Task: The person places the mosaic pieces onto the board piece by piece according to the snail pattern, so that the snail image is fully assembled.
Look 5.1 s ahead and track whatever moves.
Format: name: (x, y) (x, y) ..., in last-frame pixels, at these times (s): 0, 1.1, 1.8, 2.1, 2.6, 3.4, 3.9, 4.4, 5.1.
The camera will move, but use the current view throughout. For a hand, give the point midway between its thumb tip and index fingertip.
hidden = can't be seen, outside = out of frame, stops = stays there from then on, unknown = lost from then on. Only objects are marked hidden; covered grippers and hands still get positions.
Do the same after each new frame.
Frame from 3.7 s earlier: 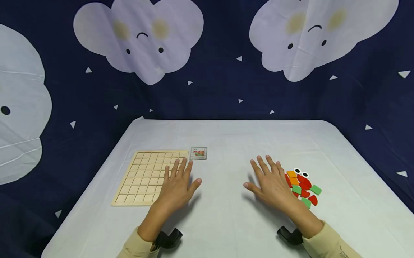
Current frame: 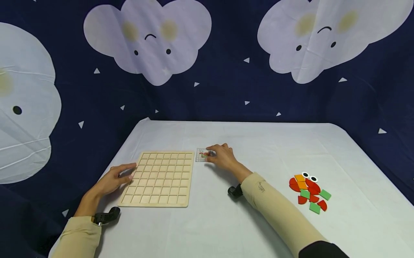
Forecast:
wooden grid board: (159, 178) (164, 179) (190, 182) (202, 183) (219, 182) (235, 180) stops
snail pattern card: (204, 155) (212, 157) (235, 159) (245, 160) (257, 159) (272, 159) stops
left hand: (134, 172) (138, 176) (162, 180) (174, 180) (191, 179) (208, 177) stops
right hand: (206, 154) (215, 158) (239, 161) (249, 161) (261, 160) (277, 160) (279, 160) (280, 159) (292, 158)

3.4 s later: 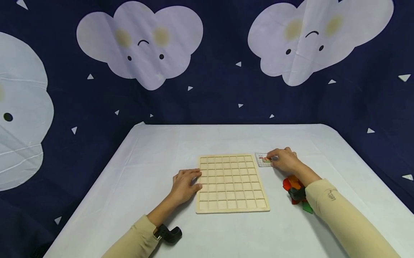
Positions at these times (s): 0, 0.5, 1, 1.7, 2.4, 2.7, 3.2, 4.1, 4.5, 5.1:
right hand: (270, 161) (272, 161) (273, 160) (285, 159) (301, 172) (307, 177) (316, 184) (321, 201) (322, 209) (316, 207)

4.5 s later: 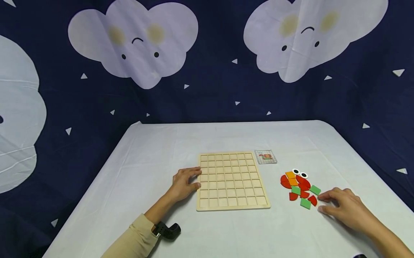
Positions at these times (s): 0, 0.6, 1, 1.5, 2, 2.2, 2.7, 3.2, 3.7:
red quarter-circle tile: (312, 200) (312, 200) (311, 198) (312, 195) (276, 177) (266, 172) (249, 166) (244, 166) (244, 167)
right hand: (320, 205) (313, 203) (311, 200) (310, 196) (277, 178) (266, 172) (248, 167) (244, 167) (243, 169)

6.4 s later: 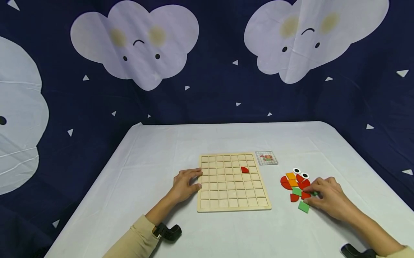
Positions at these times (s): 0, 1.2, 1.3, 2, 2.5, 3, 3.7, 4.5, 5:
red quarter-circle tile: (306, 195) (272, 182) (265, 179) (248, 175) stops
right hand: (305, 197) (270, 183) (264, 181) (247, 177) (245, 177) (249, 174) (285, 172) (293, 175) (292, 175)

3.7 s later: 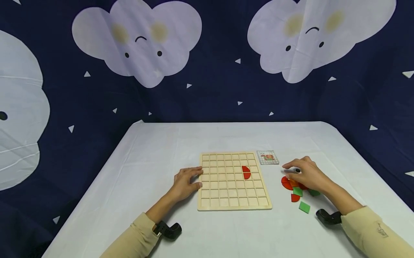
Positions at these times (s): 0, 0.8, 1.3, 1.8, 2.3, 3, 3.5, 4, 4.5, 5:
orange square tile: (292, 176) (292, 176) (291, 175) (291, 174) (272, 171) (241, 168) (237, 168) stops
right hand: (286, 172) (294, 176) (293, 176) (293, 175) (273, 172) (242, 169) (238, 169) (238, 170) (251, 166) (279, 172)

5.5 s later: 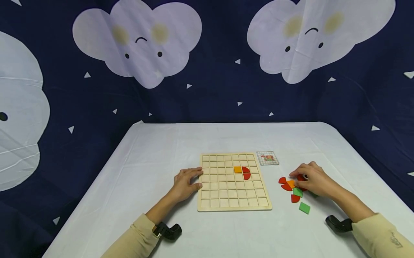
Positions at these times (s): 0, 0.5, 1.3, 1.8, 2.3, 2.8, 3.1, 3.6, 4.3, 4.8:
orange square tile: (292, 183) (292, 183) (290, 180) (283, 175) (259, 173) (243, 174) (240, 175) stops
right hand: (293, 181) (295, 183) (292, 180) (285, 176) (260, 175) (244, 176) (241, 177) (240, 177) (253, 172) (280, 173)

